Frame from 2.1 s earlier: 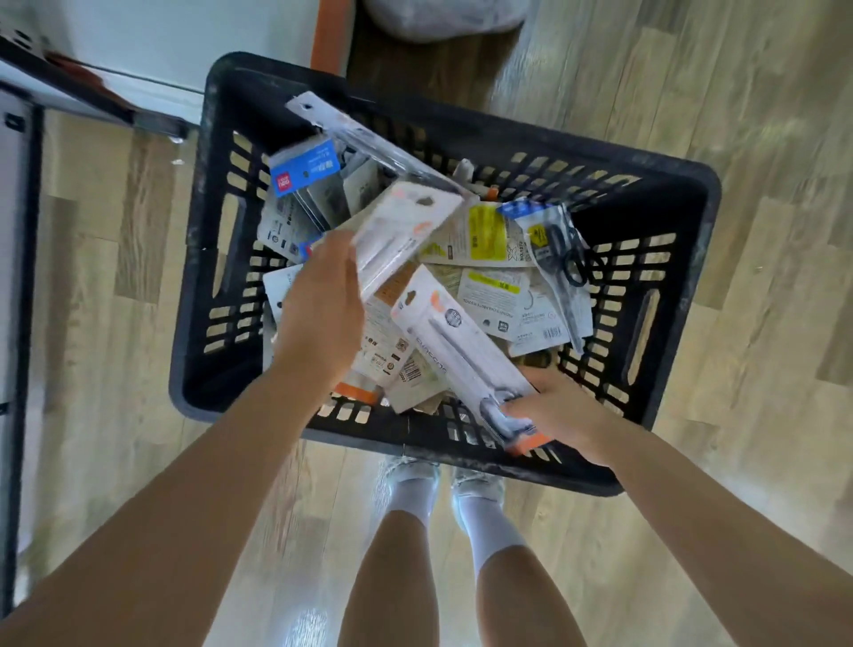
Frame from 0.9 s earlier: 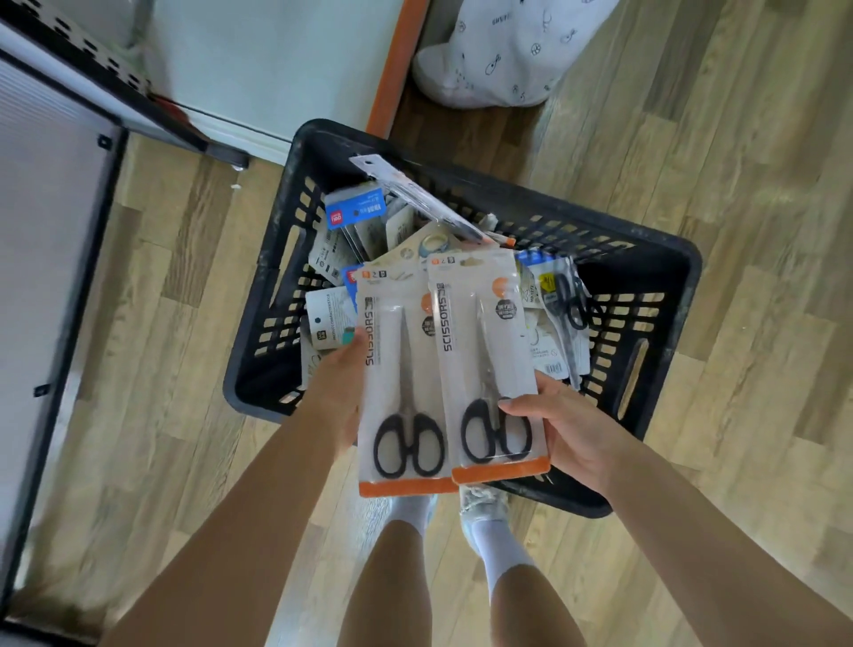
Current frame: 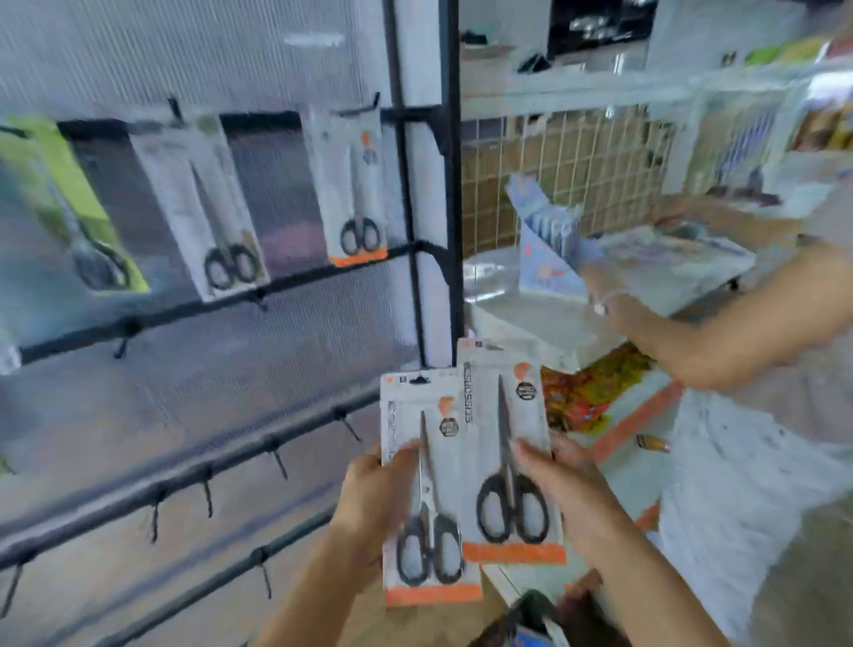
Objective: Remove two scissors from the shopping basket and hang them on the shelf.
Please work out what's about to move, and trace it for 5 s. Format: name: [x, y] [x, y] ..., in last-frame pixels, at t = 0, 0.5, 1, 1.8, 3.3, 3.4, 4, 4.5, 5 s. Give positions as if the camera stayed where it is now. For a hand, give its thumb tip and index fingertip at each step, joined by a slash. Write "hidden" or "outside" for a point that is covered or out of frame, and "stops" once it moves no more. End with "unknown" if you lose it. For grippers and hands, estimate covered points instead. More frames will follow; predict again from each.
black scissors in white and orange pack: [508, 451] [372, 293] [391, 197] [393, 205] [325, 152] [325, 152] [325, 152] hidden hidden
black scissors in white and orange pack: [426, 487] [287, 345] [313, 257] [315, 237] [385, 185] [382, 190] [379, 198] [357, 186] [355, 183]
left hand: [424, 444]/[437, 461] [264, 296]/[279, 309] [292, 211]/[308, 219] [295, 194]/[309, 205] [381, 217]/[390, 216] [372, 224]/[382, 223] [370, 222]/[378, 229] [338, 214]/[343, 239] [347, 233]/[331, 256]
right hand: [511, 450]/[499, 439] [372, 261]/[365, 277] [390, 165]/[391, 183] [387, 180]/[386, 193] [397, 66]/[406, 95] [387, 69]/[400, 109] [374, 87]/[390, 117] [355, 96]/[373, 117] [387, 144]/[397, 145]

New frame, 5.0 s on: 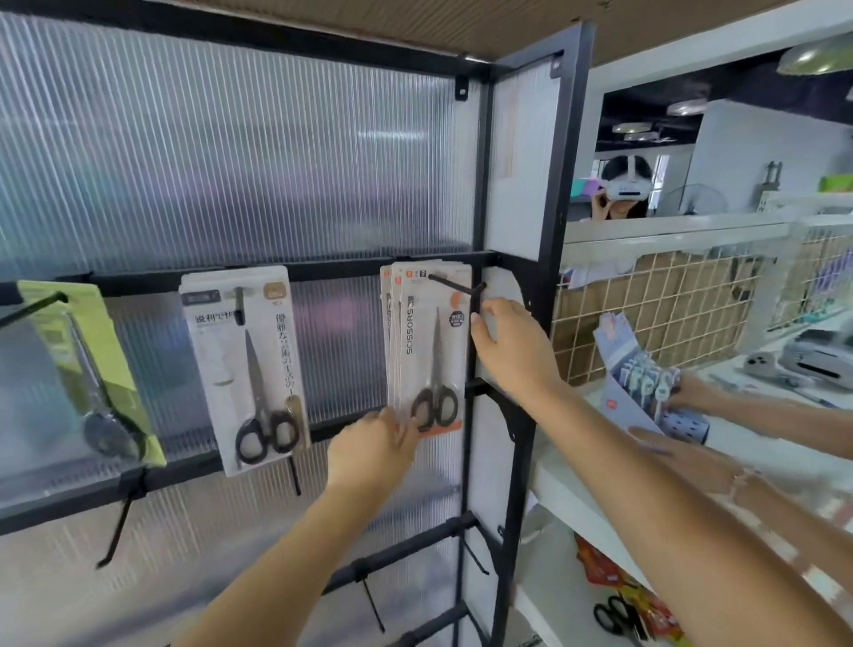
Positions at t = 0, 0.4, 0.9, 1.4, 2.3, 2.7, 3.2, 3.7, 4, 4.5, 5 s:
left hand: [414, 410]/[390, 434] [430, 466]/[421, 447] outside outside outside outside outside outside outside outside outside
right hand: [476, 314]/[483, 309] [455, 437]/[470, 401] outside unknown

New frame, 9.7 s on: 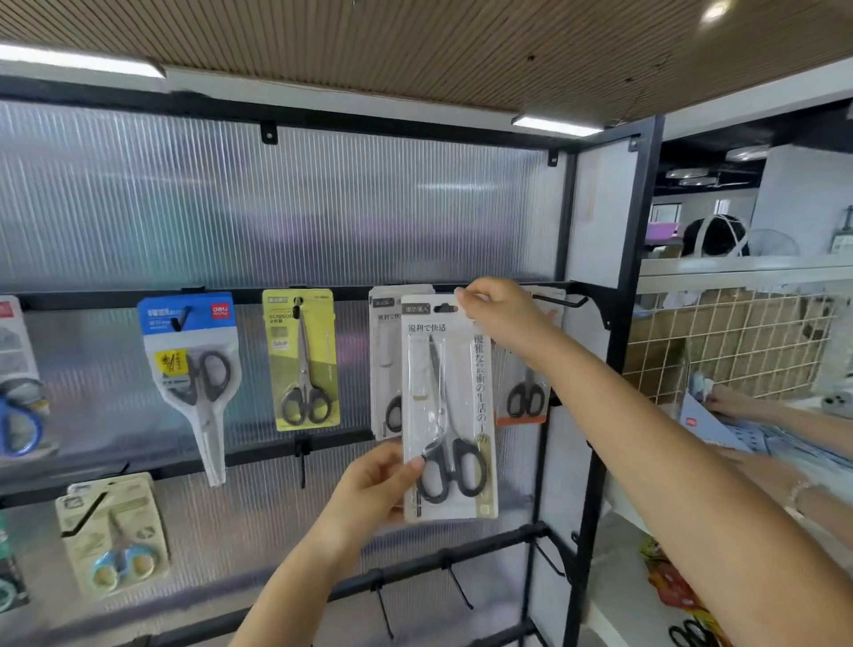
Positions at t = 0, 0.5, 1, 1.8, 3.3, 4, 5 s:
black scissors in white and tan pack: [448, 407] [424, 392] [405, 361] [407, 360] hidden hidden hidden
left hand: [419, 462]/[432, 462] [399, 441]/[409, 447] [387, 411]/[371, 430] [390, 415]/[381, 414] outside outside outside
right hand: [456, 286]/[453, 305] [441, 289]/[442, 311] [421, 283]/[427, 302] [448, 345]/[456, 333] outside outside outside

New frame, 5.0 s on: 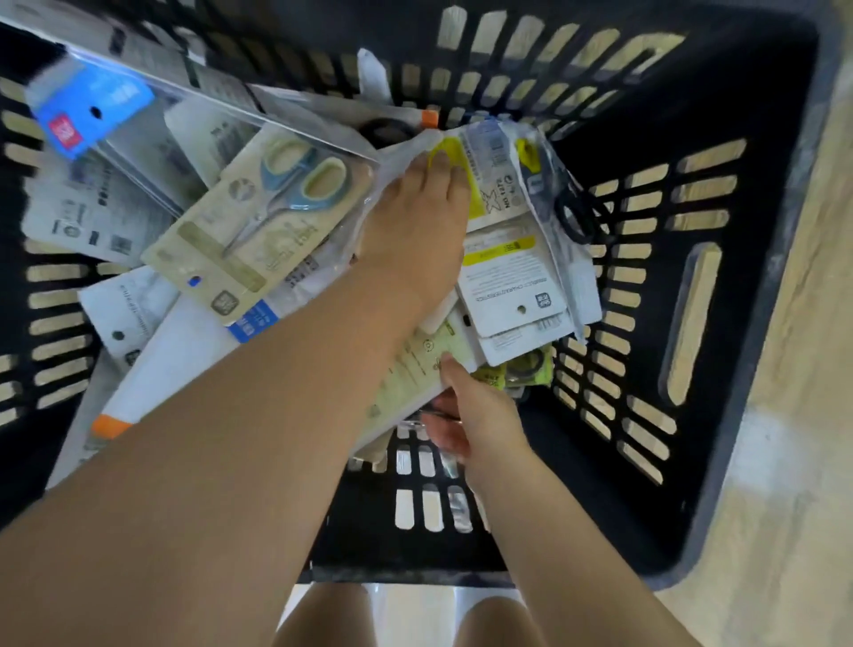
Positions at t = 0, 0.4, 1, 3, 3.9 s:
black scissors in lime green pack: [416, 374] [406, 373] [417, 489] outside hidden
purple scissors in beige pack: [460, 184] [443, 201] [243, 368] hidden hidden
left hand: [450, 223]/[453, 146] [419, 226]/[428, 164] [251, 313]/[259, 353] [88, 566]/[206, 500] unknown
right hand: [436, 358]/[430, 383] [445, 332]/[434, 326] [495, 434]/[481, 410] [673, 476]/[456, 354] unknown

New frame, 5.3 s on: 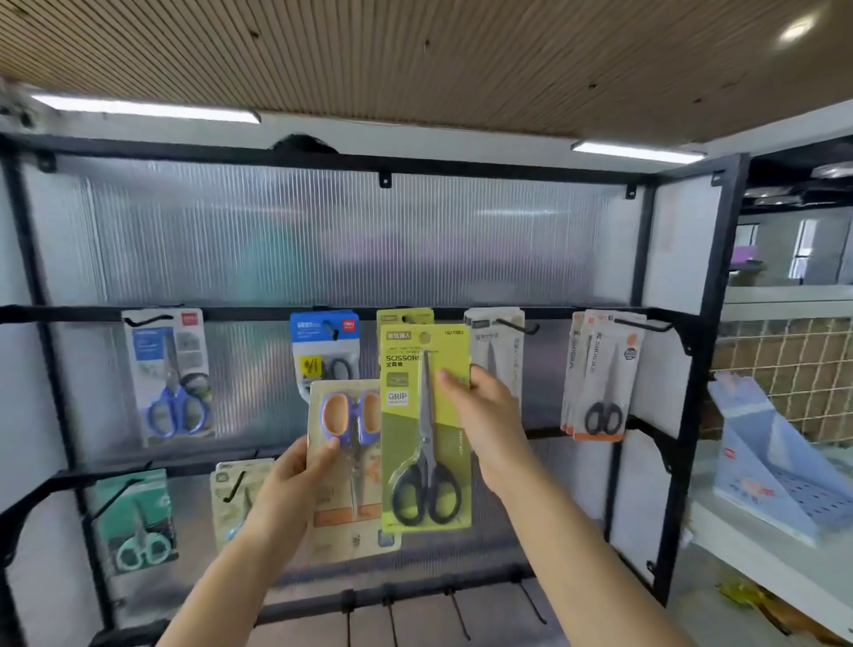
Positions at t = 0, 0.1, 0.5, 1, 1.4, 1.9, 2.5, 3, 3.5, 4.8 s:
black scissors in lime green pack: [425, 427] [425, 414] [425, 405] [417, 382] [407, 369] stops
purple scissors in beige pack: [349, 467] [351, 460] [355, 451] [337, 457] [318, 467] [315, 514] [269, 613] [214, 575] [210, 540] [227, 556]
left hand: [338, 440]/[352, 447] [337, 434]/[353, 439] [339, 425]/[356, 426] [323, 432]/[334, 436] [302, 442]/[319, 446] [295, 489]/[312, 488] [235, 638]/[243, 639] [157, 599]/[164, 599] [159, 545]/[146, 503] [209, 607]/[220, 600]
right hand: [444, 366]/[437, 371] [440, 352]/[437, 364] [437, 345]/[430, 355] [422, 340]/[424, 354] [418, 332]/[427, 352] [374, 407]/[383, 388] [284, 516]/[285, 522] [274, 492]/[279, 475] [237, 533]/[230, 544] [253, 484]/[250, 485]

